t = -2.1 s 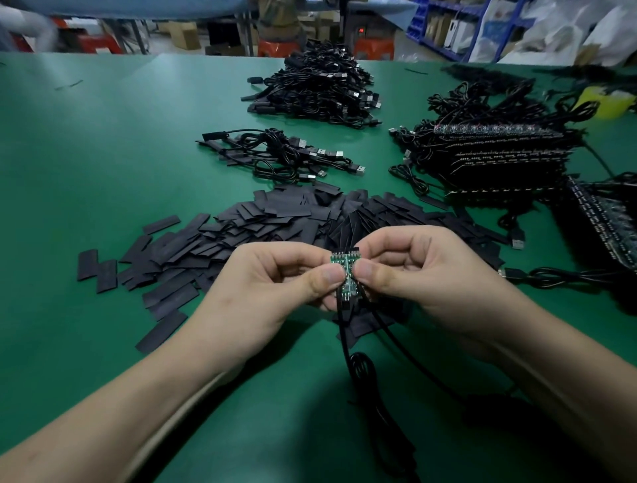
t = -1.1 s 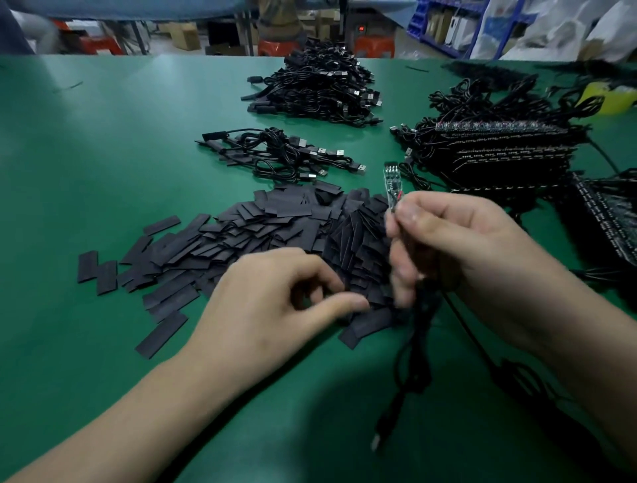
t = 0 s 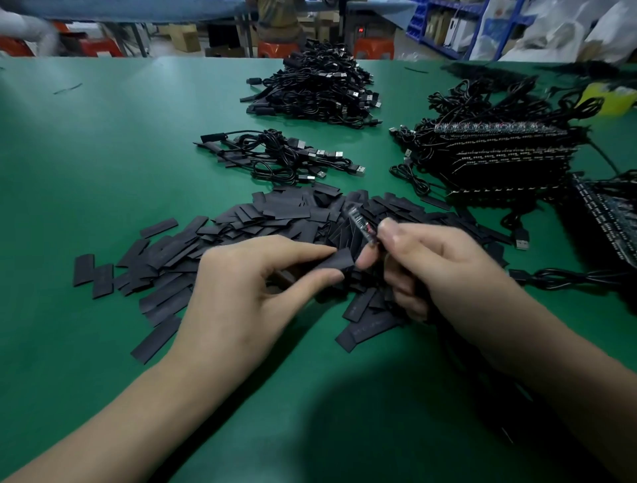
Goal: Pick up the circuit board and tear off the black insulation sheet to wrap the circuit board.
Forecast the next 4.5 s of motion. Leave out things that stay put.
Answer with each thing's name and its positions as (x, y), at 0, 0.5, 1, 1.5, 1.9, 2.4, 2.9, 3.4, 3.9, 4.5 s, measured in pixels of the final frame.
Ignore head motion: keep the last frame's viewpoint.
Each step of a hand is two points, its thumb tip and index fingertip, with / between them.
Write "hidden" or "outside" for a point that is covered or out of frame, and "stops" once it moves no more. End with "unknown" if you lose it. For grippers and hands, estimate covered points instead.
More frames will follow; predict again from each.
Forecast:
small green circuit board with black USB cable: (364, 225) (361, 263) (360, 287) (358, 294) (355, 292) (351, 266) (346, 272) (348, 267) (348, 270) (351, 281)
black insulation sleeve: (333, 263) (326, 261) (333, 289) (337, 295) (340, 292) (326, 265) (330, 272) (333, 267) (332, 270) (336, 279)
left hand: (343, 274)/(336, 249) (326, 266)/(327, 248) (350, 296)/(339, 290) (344, 303)/(346, 276) (346, 296)/(349, 276) (337, 270)/(343, 253) (340, 275)/(342, 261) (339, 272)/(341, 251) (339, 274)/(346, 256) (344, 284)/(345, 261)
right hand: (372, 225)/(367, 275) (374, 265)/(411, 300) (367, 277)/(411, 309) (358, 288)/(396, 321) (362, 286)/(392, 320) (365, 264)/(365, 264) (362, 268)/(362, 268) (364, 269)/(367, 261) (361, 269)/(362, 267) (357, 284)/(359, 299)

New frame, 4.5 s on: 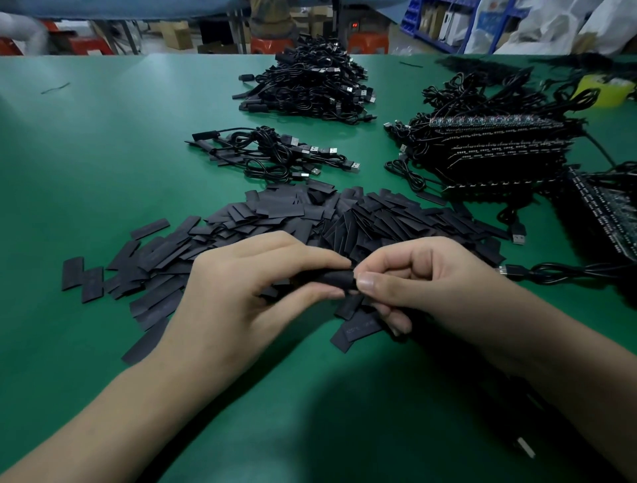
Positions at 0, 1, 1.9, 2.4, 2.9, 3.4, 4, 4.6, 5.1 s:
small green circuit board with black USB cable: (345, 280) (343, 280) (342, 252) (342, 255) (341, 254) (343, 263) (338, 258) (339, 255) (340, 247)
black insulation sleeve: (330, 279) (324, 280) (328, 245) (332, 250) (332, 249) (336, 257) (331, 251) (332, 248) (334, 240)
left hand: (339, 284)/(339, 260) (342, 290)/(344, 267) (314, 257)/(303, 225) unknown
right hand: (352, 284)/(354, 298) (348, 291)/(347, 296) (357, 266)/(356, 281) (363, 275)/(340, 263) (361, 272)/(339, 265) (346, 289)/(332, 263) (353, 277)/(344, 251) (354, 275)/(350, 260) (351, 271)/(359, 272)

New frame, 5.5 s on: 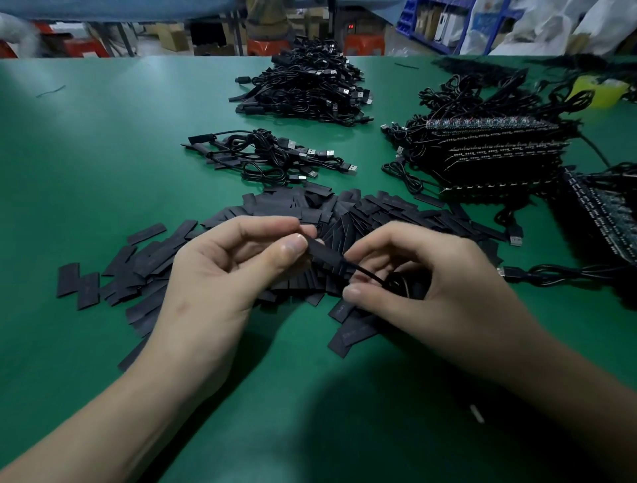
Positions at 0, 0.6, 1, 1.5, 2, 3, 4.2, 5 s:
small green circuit board with black USB cable: (332, 261) (291, 229) (303, 260) (341, 287) (342, 299) (340, 278) (248, 93) (255, 84)
small green circuit board with black USB cable: hidden hidden hidden hidden hidden hidden (402, 261) (428, 266)
black insulation sleeve: (322, 255) (279, 227) (299, 261) (337, 289) (339, 301) (335, 282) (234, 98) (240, 86)
left hand: (299, 248)/(301, 225) (278, 237)/(278, 211) (322, 268)/(322, 254) (345, 291)/(354, 262) (349, 309)/(347, 295) (338, 308)/(345, 274) (301, 248)/(324, 238) (335, 265)/(342, 270)
right hand: (348, 291)/(350, 267) (359, 259)/(360, 263) (332, 278)/(342, 270) (348, 295)/(354, 296) (346, 311)/(348, 309) (361, 274)/(356, 295) (263, 89)/(267, 98) (415, 258)/(441, 255)

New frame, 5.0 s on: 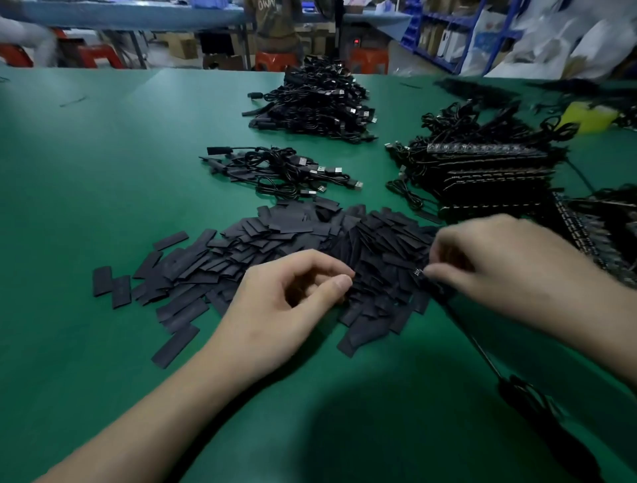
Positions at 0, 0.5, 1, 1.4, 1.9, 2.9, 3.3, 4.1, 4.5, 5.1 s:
small green circuit board with black USB cable: (428, 280) (422, 235) (395, 268) (385, 284) (382, 293) (383, 301) (377, 303) (377, 298) (379, 289) (378, 290)
black insulation sleeve: hidden hidden (345, 299) (348, 291) (347, 294) (360, 304) (356, 309) (344, 301) (344, 295) (345, 293)
left hand: (347, 275)/(352, 280) (377, 312)/(346, 295) (345, 311)/(337, 292) (337, 297)/(340, 279) (338, 301)/(339, 285) (358, 321)/(359, 308) (358, 300)/(357, 304) (350, 304)/(348, 291) (353, 298)/(351, 280) (359, 300)/(359, 277)
right hand: (416, 271)/(439, 269) (416, 247)/(429, 248) (392, 272)/(382, 267) (384, 291)/(379, 292) (382, 299)/(378, 301) (384, 300)/(378, 300) (383, 302)/(385, 298) (382, 308)/(379, 297) (387, 294)/(386, 285) (390, 294)/(387, 289)

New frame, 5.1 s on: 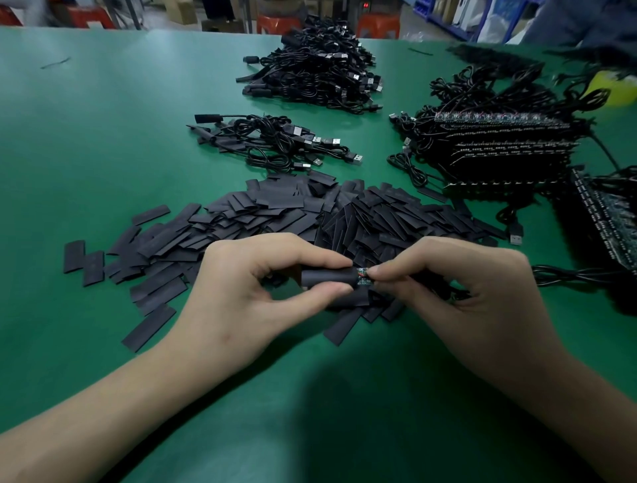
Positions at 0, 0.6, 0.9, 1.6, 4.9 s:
small green circuit board with black USB cable: (360, 276) (364, 274) (361, 276) (360, 278) (360, 291)
black insulation sleeve: (329, 277) (328, 274) (329, 275) (332, 273) (352, 295)
left hand: (345, 285)/(347, 260) (341, 284)/(346, 258) (342, 285)/(350, 264) (340, 287)/(349, 264) (355, 319)/(360, 281)
right hand: (381, 278)/(378, 273) (384, 273)/(383, 271) (379, 279)/(374, 274) (378, 279)/(376, 275) (375, 279)/(366, 279)

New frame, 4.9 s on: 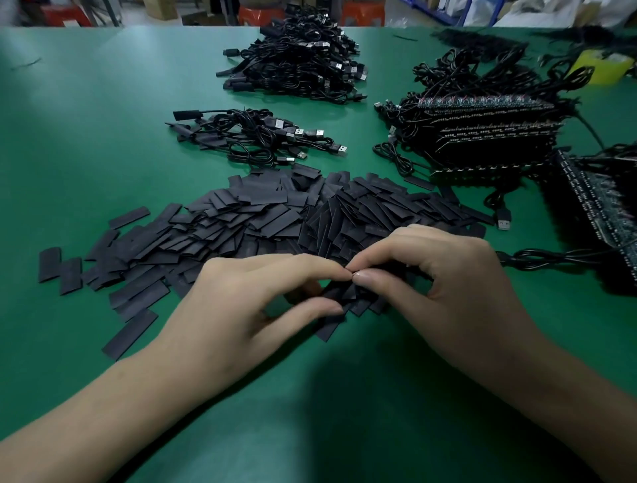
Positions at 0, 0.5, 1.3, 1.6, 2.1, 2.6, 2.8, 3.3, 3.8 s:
small green circuit board with black USB cable: (344, 285) (342, 279) (343, 257) (301, 216) (316, 73) (235, 75) (235, 75) hidden hidden
black insulation sleeve: (336, 290) (338, 283) (337, 258) (294, 217) (308, 72) (221, 75) (221, 75) hidden hidden
strip of circuit boards with black cables: (474, 102) (474, 102) (474, 102) (474, 102) (474, 102) (474, 102) (474, 102) (495, 94) (490, 94)
left hand: (341, 313)/(345, 274) (333, 301)/(331, 255) (308, 276)/(320, 253) (271, 228)/(281, 207) (299, 240)/(306, 263) (290, 250)/(314, 232) (304, 252)/(318, 237) (443, 87)/(438, 104) (421, 99)/(431, 75)
right hand: (360, 272)/(351, 272) (359, 274)/(352, 270) (355, 276)/(355, 258) (402, 275)/(404, 284) (311, 59)/(310, 75) (240, 89)/(236, 80) (264, 131)/(264, 123) (334, 213)/(335, 192) (350, 206)/(345, 201)

